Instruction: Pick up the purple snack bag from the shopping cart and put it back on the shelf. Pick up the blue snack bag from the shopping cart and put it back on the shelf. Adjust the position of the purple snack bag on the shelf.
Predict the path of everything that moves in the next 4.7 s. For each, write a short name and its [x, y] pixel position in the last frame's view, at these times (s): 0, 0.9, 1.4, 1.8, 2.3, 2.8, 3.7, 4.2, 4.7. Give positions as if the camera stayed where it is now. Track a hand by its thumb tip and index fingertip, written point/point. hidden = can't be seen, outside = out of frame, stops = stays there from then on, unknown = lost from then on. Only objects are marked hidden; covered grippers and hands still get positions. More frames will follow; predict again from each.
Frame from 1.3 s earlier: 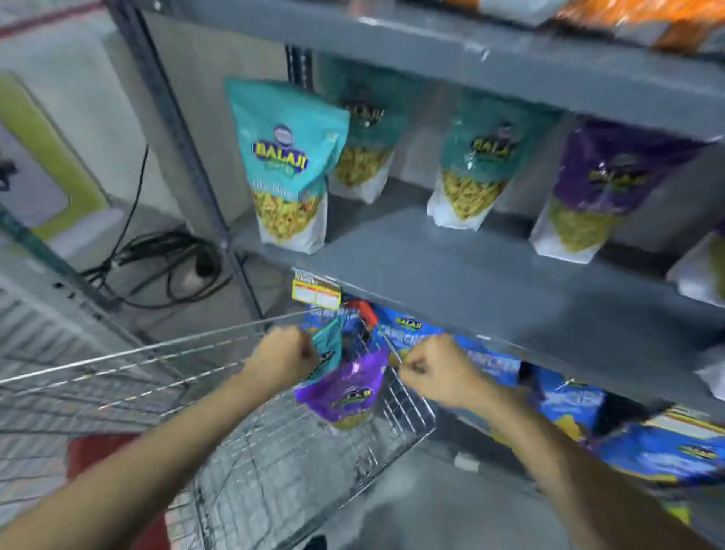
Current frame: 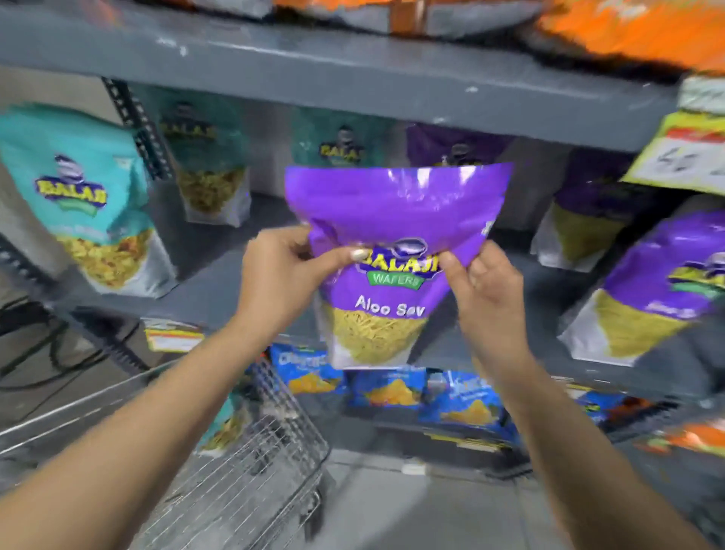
purple Balaji Aloo Sev snack bag: [389, 263] [494, 244] [494, 244] [494, 244] [494, 244] [494, 244] [494, 244] [494, 244] [476, 237]
teal-blue Balaji Khatta Mitha snack bag: [224, 422] [224, 422] [196, 411] [149, 406] [276, 221] [307, 219] [301, 234] [287, 232] [270, 229]
left hand: [362, 243]/[341, 253] [217, 379]/[217, 384] [169, 433]/[167, 434] [98, 392]/[99, 414] [215, 173]/[194, 205] [242, 140]/[228, 167] [259, 295]/[259, 274] [262, 291]/[253, 284] [443, 312]/[422, 277]
right hand: [441, 258]/[443, 248] [284, 370]/[289, 347] [212, 405]/[221, 394] [179, 383]/[190, 380] [298, 190]/[305, 190] [372, 159]/[374, 157] [285, 309]/[315, 271] [325, 313]/[353, 271] [470, 317]/[498, 280]

